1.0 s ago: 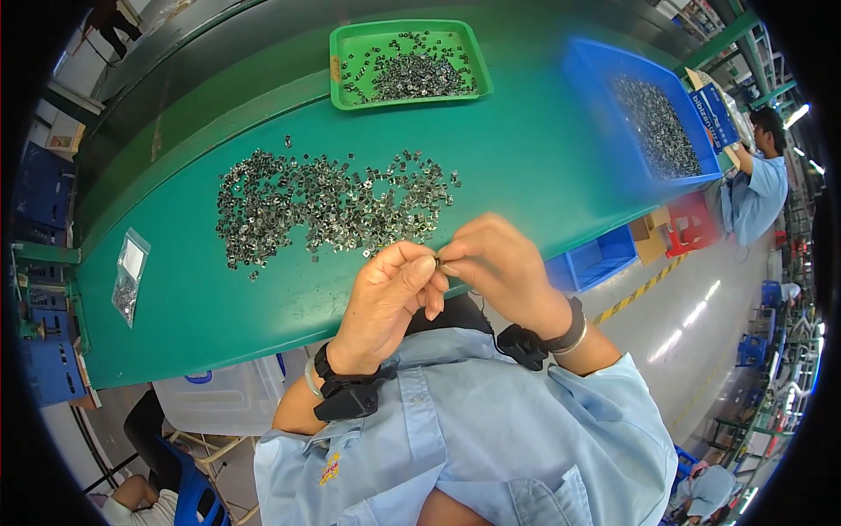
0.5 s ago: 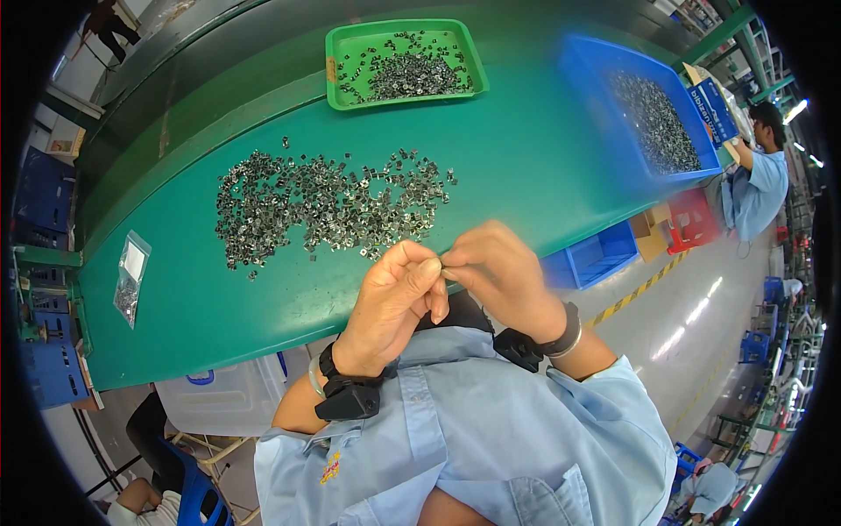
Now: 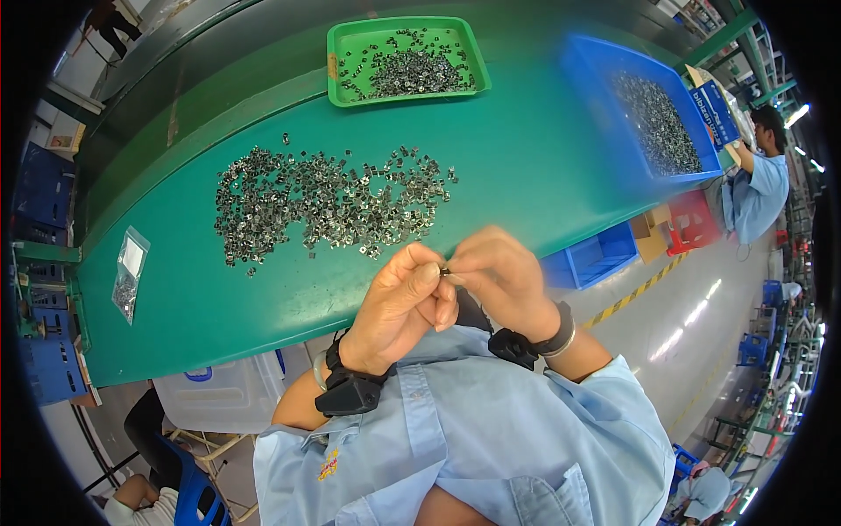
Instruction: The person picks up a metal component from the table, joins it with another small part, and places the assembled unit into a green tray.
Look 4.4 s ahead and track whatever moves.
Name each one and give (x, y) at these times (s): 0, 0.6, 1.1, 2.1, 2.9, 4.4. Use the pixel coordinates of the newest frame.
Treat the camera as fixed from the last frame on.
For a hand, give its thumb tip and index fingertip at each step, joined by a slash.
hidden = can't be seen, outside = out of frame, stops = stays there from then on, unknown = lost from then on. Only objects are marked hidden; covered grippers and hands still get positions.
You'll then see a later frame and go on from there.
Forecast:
small dark metal component: (444, 271) (444, 261) (444, 260) (436, 71) hidden hidden
small dark metal component: (455, 179) (455, 179) (455, 179) (455, 179) (453, 180) (440, 265)
left hand: (426, 263)/(441, 265) (428, 261)/(436, 264) (428, 261)/(437, 258) (414, 247)/(431, 235) (423, 255)/(438, 244) (427, 261)/(437, 263)
right hand: (453, 275)/(458, 265) (451, 268)/(456, 261) (449, 267)/(454, 260) (448, 82)/(448, 77) (469, 191)/(471, 182) (451, 275)/(450, 261)

